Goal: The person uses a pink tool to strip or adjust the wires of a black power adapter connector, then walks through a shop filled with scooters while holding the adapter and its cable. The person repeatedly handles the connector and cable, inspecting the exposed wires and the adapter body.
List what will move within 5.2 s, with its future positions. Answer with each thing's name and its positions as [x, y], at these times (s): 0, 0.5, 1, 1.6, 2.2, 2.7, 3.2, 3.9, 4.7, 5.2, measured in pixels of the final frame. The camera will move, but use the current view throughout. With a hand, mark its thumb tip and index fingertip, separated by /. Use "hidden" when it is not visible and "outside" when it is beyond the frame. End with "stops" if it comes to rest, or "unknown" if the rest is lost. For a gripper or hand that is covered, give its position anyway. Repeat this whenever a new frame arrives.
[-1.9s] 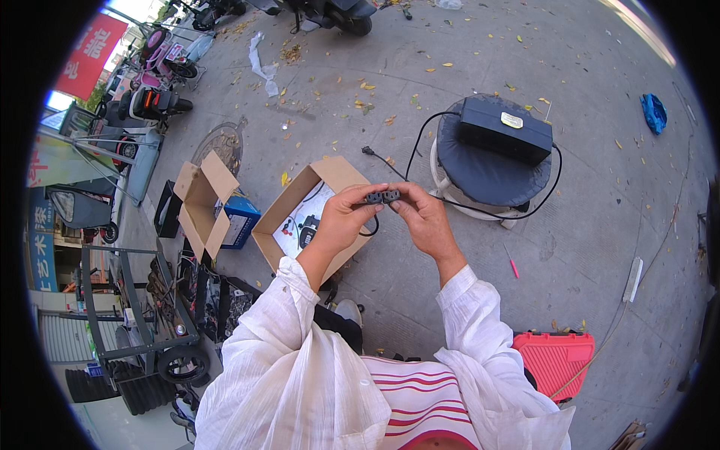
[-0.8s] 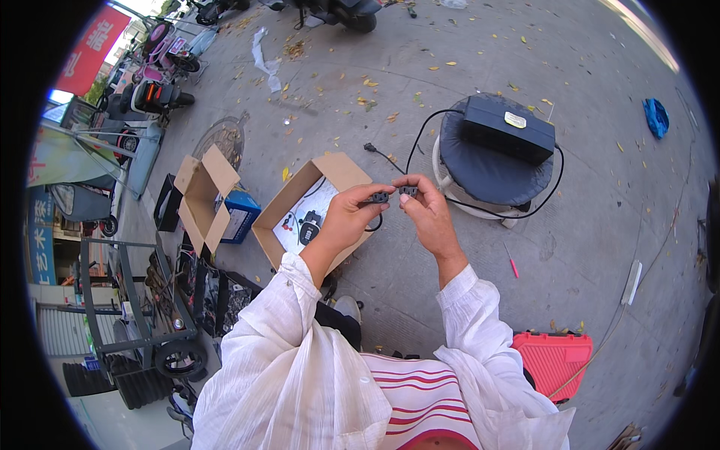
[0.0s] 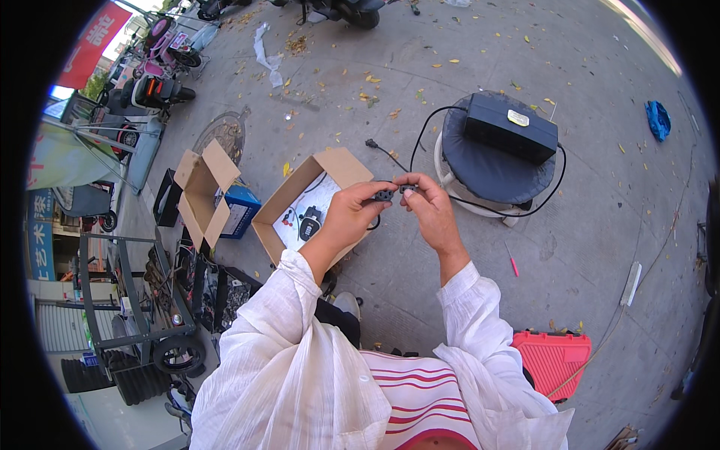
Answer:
black power adapter with cords: [511, 127] [511, 127] [511, 127] [511, 127] [511, 127] [509, 125] [578, 180] hidden hidden hidden
black connector with short cable: [382, 196] [379, 195] [378, 190] [320, 182] [292, 169] [314, 174] [342, 178] hidden hidden hidden
left hand: [386, 206]/[393, 188] [386, 205]/[392, 188] [385, 201]/[390, 183] [320, 188]/[325, 164] [294, 178]/[300, 148] [335, 173]/[355, 164] [386, 182]/[431, 158] unknown
right hand: [408, 194]/[398, 185] [406, 195]/[396, 185] [409, 191]/[401, 185] [437, 225]/[444, 222] [419, 262]/[417, 252] [502, 142]/[510, 110] [585, 225]/[619, 190] unknown

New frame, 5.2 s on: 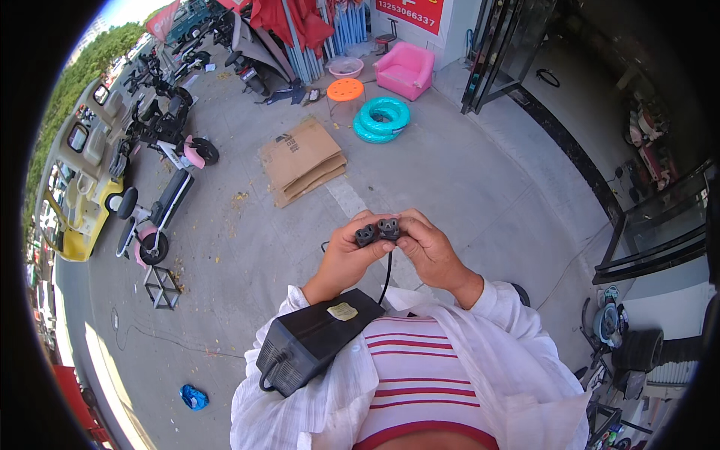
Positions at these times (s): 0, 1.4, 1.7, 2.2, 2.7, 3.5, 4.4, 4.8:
black power adapter with cords: [318, 340] [566, 65] [585, 62] [604, 52] [606, 42] [599, 32] stops
black connector with short cable: [364, 235] [577, 64] [594, 66] [609, 56] [611, 46] [601, 33] stops
left hand: [392, 246]/[394, 218] [584, 70]/[585, 67] [598, 71]/[599, 69] [612, 61]/[613, 59] [614, 50]/[615, 49] [604, 36]/[604, 36] stops
right hand: [400, 239]/[390, 225] [594, 175]/[592, 180] [595, 208]/[593, 209] [609, 104]/[608, 106] [617, 136]/[617, 139] [605, 79]/[605, 80] [605, 63]/[604, 64] [613, 79]/[614, 81]

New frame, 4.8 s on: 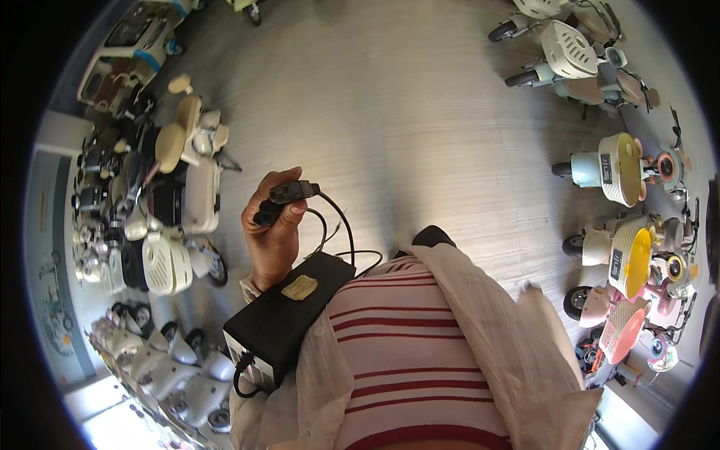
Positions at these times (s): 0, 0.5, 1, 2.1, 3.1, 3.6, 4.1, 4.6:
black power adapter with cords: [289, 316] outside outside outside outside outside outside outside
black connector with short cable: [267, 214] outside outside outside outside outside outside outside
left hand: [303, 203]/[290, 169] outside outside outside outside outside outside outside
right hand: [523, 267]/[525, 266] [481, 125]/[483, 126] [440, 29]/[441, 32] outside outside outside outside outside

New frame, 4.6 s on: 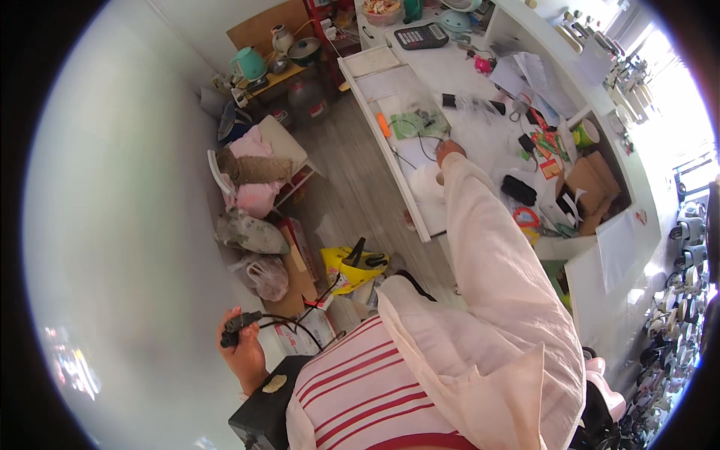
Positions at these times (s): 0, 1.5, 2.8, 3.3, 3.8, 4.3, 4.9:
black power adapter with cords: [270, 407] [271, 422] outside [626, 402] [659, 356] [671, 301] [678, 284]
black connector with short cable: [229, 337] [282, 353] [606, 436] [643, 380] [666, 332] [666, 278] [666, 260]
eyeglasses: [425, 146] [426, 332] hidden hidden hidden hidden hidden
left hand: [246, 325]/[236, 310] [312, 357]/[310, 337] [599, 441]/[609, 437] [637, 390]/[644, 386] [662, 340]/[666, 336] [666, 286]/[665, 276] [666, 267]/[663, 257]
right hand: [439, 153]/[439, 149] [475, 352]/[478, 339] unknown

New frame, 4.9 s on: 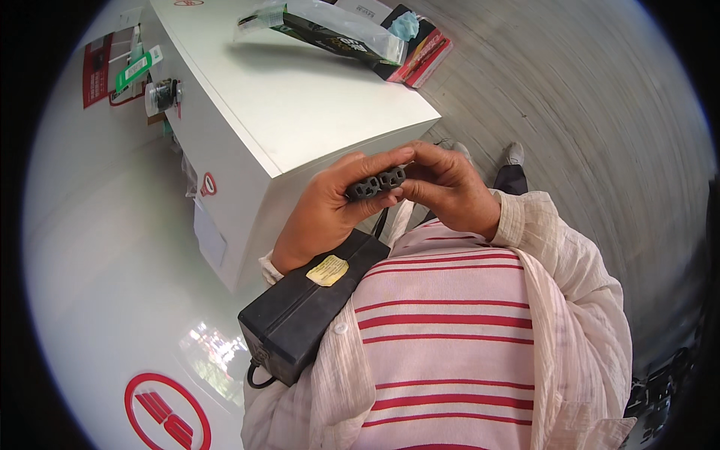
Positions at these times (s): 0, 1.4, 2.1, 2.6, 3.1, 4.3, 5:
black power adapter with cords: [311, 303] [319, 325] [315, 319] [308, 313] [300, 314] [281, 315] [279, 314]
black connector with short cable: [362, 189] [364, 206] [361, 192] [355, 186] [344, 189] [316, 214] [299, 210]
left hand: [396, 203]/[404, 157] [404, 219]/[406, 160] [403, 209]/[404, 148] [397, 206]/[398, 145] [386, 206]/[387, 148] [357, 229]/[357, 163] [335, 234]/[339, 157]
right hand: [399, 189]/[386, 166] [399, 199]/[383, 177] [400, 187]/[386, 163] [395, 184]/[380, 158] [385, 185]/[370, 160] [359, 203]/[341, 179] [355, 203]/[337, 178]

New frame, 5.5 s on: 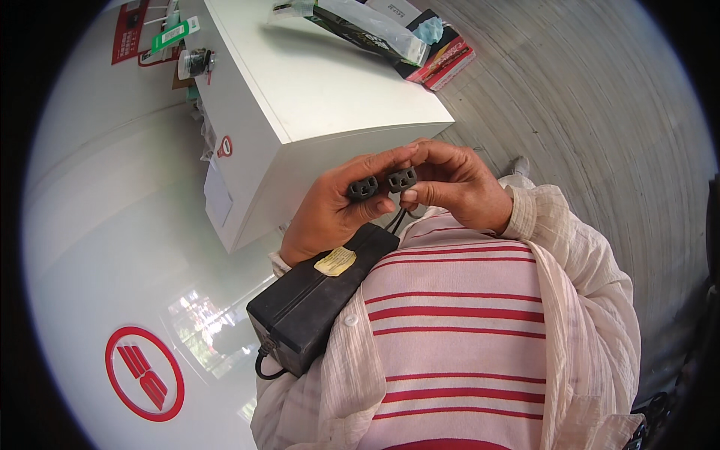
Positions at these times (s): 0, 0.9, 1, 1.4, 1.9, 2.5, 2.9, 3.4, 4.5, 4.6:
black power adapter with cords: [321, 295] [318, 294] [318, 293] [313, 296] [309, 296] [307, 295] stops
black connector with short cable: [362, 188] [369, 181] [369, 181] [362, 186] [357, 194] [355, 197] [355, 197] [353, 200] [349, 204] [349, 204]
left hand: [401, 210]/[403, 148] [403, 197]/[407, 144] [403, 198]/[406, 145] [395, 202]/[400, 151] [389, 208]/[397, 161] [386, 212]/[393, 163] [386, 215]/[393, 163] [385, 217]/[392, 164] [383, 223]/[390, 167] [383, 224]/[389, 168]

